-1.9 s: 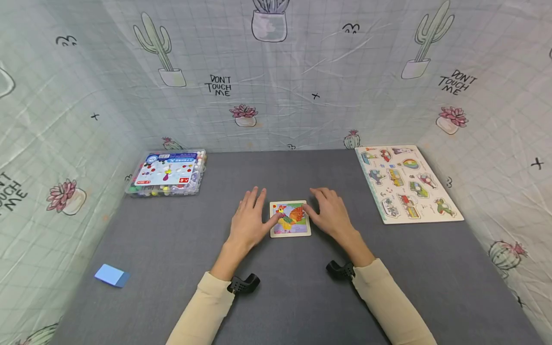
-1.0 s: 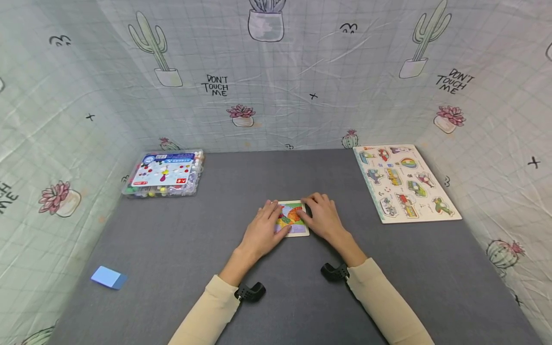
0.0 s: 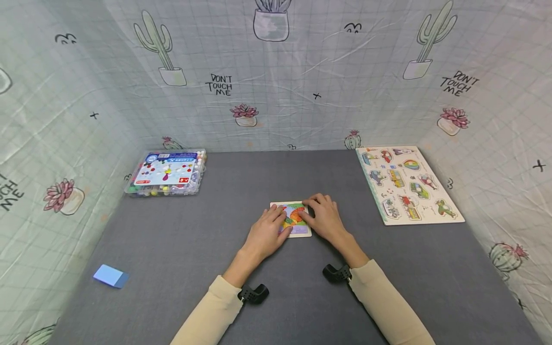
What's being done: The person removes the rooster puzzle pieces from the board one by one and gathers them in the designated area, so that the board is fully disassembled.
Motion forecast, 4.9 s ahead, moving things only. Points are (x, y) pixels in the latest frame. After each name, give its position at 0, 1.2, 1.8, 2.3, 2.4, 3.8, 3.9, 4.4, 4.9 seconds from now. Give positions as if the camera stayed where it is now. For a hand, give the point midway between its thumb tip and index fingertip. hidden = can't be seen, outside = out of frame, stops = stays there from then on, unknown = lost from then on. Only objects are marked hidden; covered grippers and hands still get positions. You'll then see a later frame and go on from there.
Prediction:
green and orange puzzle piece: (300, 208) (307, 201) (331, 191) (347, 190) (350, 191) (356, 192) stops
right hand: (299, 209) (309, 200) (334, 190) (350, 189) (353, 190) (357, 194) (357, 194) (349, 182) (319, 185)

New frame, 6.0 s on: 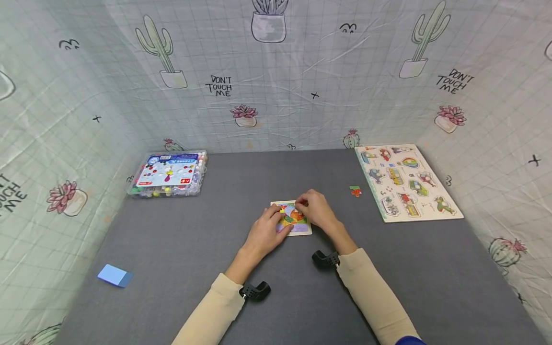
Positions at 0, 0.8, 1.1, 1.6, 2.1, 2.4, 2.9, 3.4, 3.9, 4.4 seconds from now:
light blue puzzle piece: (290, 207) (290, 207) (290, 207) (289, 207) (290, 207) (290, 206) (294, 201) (311, 192) (330, 186) (337, 190)
right hand: (294, 206) (294, 208) (294, 207) (293, 206) (291, 207) (289, 205) (296, 198) (315, 190) (335, 185) (342, 188)

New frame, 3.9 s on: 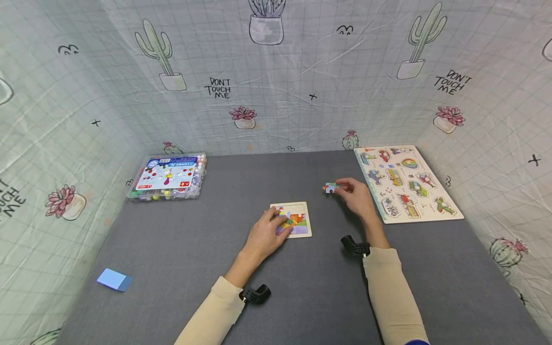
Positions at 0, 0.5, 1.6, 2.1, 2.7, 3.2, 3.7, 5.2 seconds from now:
right hand: (334, 187) (342, 189) (342, 193) (341, 193) (339, 187) (325, 187) (304, 195) (280, 215)

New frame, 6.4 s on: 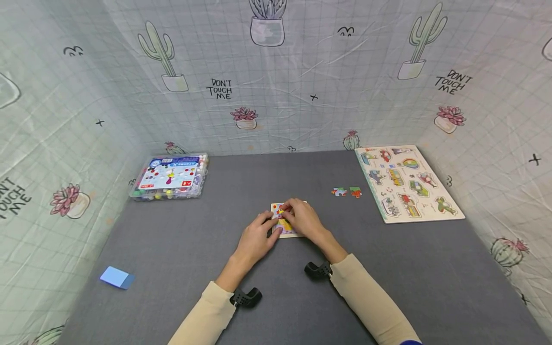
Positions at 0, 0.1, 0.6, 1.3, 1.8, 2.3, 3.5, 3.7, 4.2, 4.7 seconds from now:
rooster head puzzle piece: (278, 209) (278, 209) (281, 205) (299, 195) (315, 191) (324, 193) stops
right hand: (280, 212) (280, 212) (284, 207) (302, 196) (317, 192) (326, 193) (323, 196) (322, 196) (312, 196) (302, 206)

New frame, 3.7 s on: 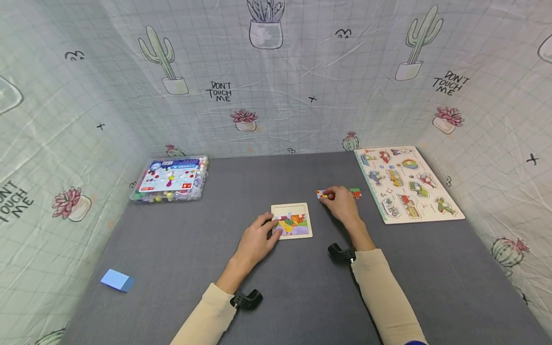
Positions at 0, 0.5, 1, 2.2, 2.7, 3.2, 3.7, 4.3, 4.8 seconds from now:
orange and red puzzle piece: (300, 219) (300, 219) (300, 219) (298, 220) (298, 218) (298, 218) (298, 219) (300, 217) (310, 211)
left hand: (278, 226) (277, 226) (277, 227) (278, 226) (284, 231) (288, 236) stops
right hand: (321, 197) (311, 197) (302, 207) (301, 221) (301, 221) (301, 219) (302, 217) (305, 218) (313, 212)

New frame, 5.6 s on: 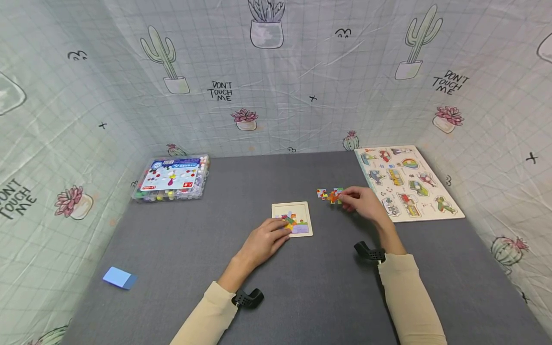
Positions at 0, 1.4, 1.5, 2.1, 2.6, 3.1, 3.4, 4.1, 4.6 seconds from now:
orange and red puzzle piece: (334, 198) (357, 205) stops
right hand: (339, 197) (362, 203) (362, 204) (361, 205) (362, 205) (363, 198) (356, 194) (322, 199) (304, 209)

